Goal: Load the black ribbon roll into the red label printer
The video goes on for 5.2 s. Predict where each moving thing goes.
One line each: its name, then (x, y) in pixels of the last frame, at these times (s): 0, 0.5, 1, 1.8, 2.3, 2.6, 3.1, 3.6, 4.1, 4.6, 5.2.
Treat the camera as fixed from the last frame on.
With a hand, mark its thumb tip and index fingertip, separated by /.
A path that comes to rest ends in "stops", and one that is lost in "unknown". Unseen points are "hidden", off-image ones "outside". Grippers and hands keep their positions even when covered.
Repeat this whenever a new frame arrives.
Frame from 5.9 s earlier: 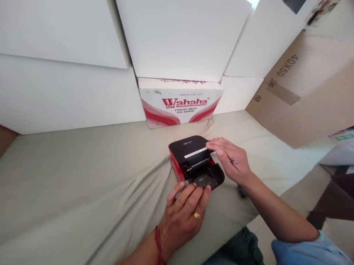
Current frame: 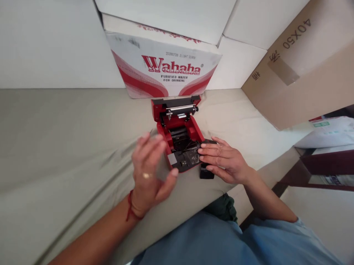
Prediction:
black ribbon roll: (180, 137) (180, 137) (180, 137) (180, 137) (180, 137) (180, 137) (180, 136) (186, 140) (225, 149) (220, 186) (220, 186)
black ribbon roll: (208, 158) (208, 158) (208, 158) (208, 158) (208, 158) (208, 158) (208, 158) (208, 158) (208, 158) (207, 159) (198, 138)
left hand: (175, 166)/(169, 142) (188, 171)/(199, 163) (186, 172)/(204, 161) (162, 153)/(172, 142) (171, 158)/(149, 121) (172, 157)/(156, 121) (171, 156)/(156, 121) (153, 141)/(155, 125) (149, 156)/(149, 157) (153, 136)/(153, 140) (148, 137)/(149, 142)
right hand: (206, 167)/(196, 160) (215, 108)/(201, 89) (207, 136)/(193, 138) (206, 173)/(194, 156) (208, 174)/(198, 160) (210, 170)/(199, 161) (186, 133)/(179, 133) (206, 141)/(200, 132) (222, 139)/(218, 137) (208, 149)/(203, 145) (202, 139)/(192, 129)

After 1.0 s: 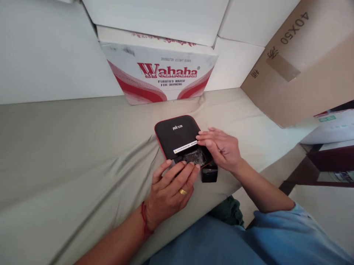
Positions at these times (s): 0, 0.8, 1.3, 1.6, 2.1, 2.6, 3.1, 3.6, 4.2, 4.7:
black ribbon roll: (179, 140) (179, 140) (179, 140) (179, 140) (179, 140) (180, 150) (225, 152) (219, 197) stops
black ribbon roll: (209, 171) (209, 171) (209, 171) (209, 171) (209, 171) (209, 171) (209, 171) (207, 165) (195, 146) (175, 137)
left hand: (188, 177)/(205, 165) (162, 159)/(172, 147) (171, 163)/(148, 127) (172, 162)/(155, 126) (171, 161)/(156, 126) (152, 147)/(154, 131) (149, 162)/(150, 163) (153, 142)/(153, 145) (147, 142)/(149, 147) (171, 171)/(180, 158)
right hand: (206, 139)/(193, 142) (207, 178)/(194, 161) (210, 178)/(199, 164) (212, 175)/(199, 166) (186, 136)/(179, 136) (206, 145)/(200, 135) (223, 140)/(219, 138) (210, 151)/(204, 147) (202, 143)/(191, 132) (182, 135)/(173, 128)

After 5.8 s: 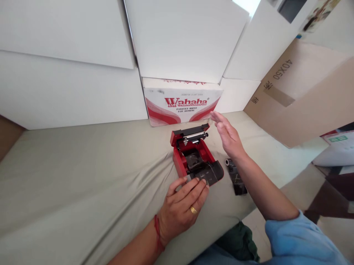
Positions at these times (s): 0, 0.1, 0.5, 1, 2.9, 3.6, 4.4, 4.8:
black ribbon roll: (193, 159) (193, 159) (193, 159) (193, 159) (193, 159) (194, 160) (233, 159) (224, 171)
left hand: (198, 194)/(209, 189) (198, 193)/(209, 188) (198, 193)/(208, 188) (188, 190)/(197, 175) (187, 175)/(171, 146) (189, 175)/(176, 144) (187, 173)/(175, 144) (186, 172)/(174, 143)
right hand: (217, 123)/(208, 111) (213, 119)/(203, 111) (213, 149)/(203, 146) (214, 164)/(205, 160) (210, 158)/(201, 154) (198, 155)/(190, 152) (236, 161)/(232, 150) (221, 166)/(220, 158)

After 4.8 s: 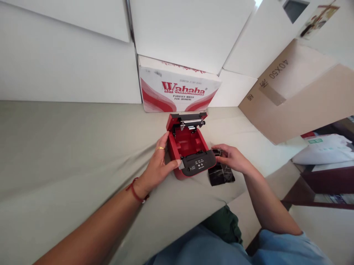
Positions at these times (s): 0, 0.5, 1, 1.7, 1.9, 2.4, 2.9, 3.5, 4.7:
black ribbon roll: (227, 169) (224, 156) (229, 166) (185, 142) (186, 144) (186, 147) (186, 147) (186, 147) hidden
black ribbon roll: (216, 158) (213, 171) stops
left hand: (179, 159)/(169, 131) (176, 154)/(169, 131) (162, 145)/(162, 133) (192, 175)/(199, 163) (192, 174)/(199, 161) (192, 178)/(204, 170) (192, 176)/(202, 170) (201, 177)/(209, 167) (174, 155)/(186, 149)
right hand: (214, 155)/(213, 149) (224, 156)/(217, 151) (235, 172)/(221, 162) (187, 143)/(180, 138) (190, 145)/(182, 142) (209, 176)/(198, 168) (211, 167)/(203, 163) (199, 121)/(191, 119) (214, 175)/(206, 167)

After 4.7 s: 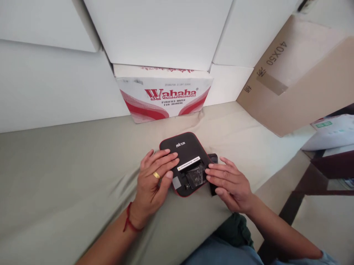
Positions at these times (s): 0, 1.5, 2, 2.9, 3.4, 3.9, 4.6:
red label printer with black lid: (185, 162) (186, 157) (186, 157) (185, 155) (185, 157) (184, 155) (182, 152)
black ribbon roll: hidden (182, 160) (178, 164) (227, 160) (230, 169) stops
black ribbon roll: (213, 160) (213, 160) (213, 160) (213, 160) (213, 177) (207, 174) (179, 159)
left hand: (169, 172)/(180, 164) (178, 177)/(158, 144) unknown
right hand: (215, 189)/(205, 182) (188, 149)/(183, 151) (189, 159)/(184, 157) (219, 151)/(214, 148) (212, 167)/(208, 164) (220, 170)/(211, 160) (186, 152)/(179, 147)

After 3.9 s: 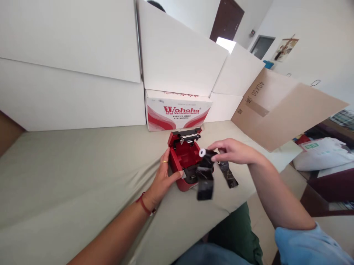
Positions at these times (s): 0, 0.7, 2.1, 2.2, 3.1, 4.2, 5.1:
black ribbon roll: (208, 157) (184, 157) (187, 157) (187, 157) hidden hidden (188, 161)
right hand: (217, 164)/(210, 159) (189, 154)/(183, 151) (202, 128)/(197, 121) (197, 125)/(190, 123) (210, 152)/(197, 155) (215, 184)/(203, 175) (193, 153)/(190, 157)

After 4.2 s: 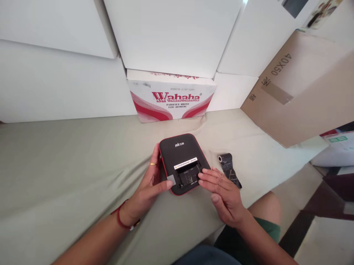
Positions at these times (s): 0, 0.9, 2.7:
black ribbon roll: hidden (182, 160) (219, 176)
left hand: (173, 178)/(160, 142) (172, 173)/(163, 142) (172, 170)/(165, 142)
right hand: (210, 195)/(196, 183) (187, 151)/(184, 155) (226, 157)/(221, 152)

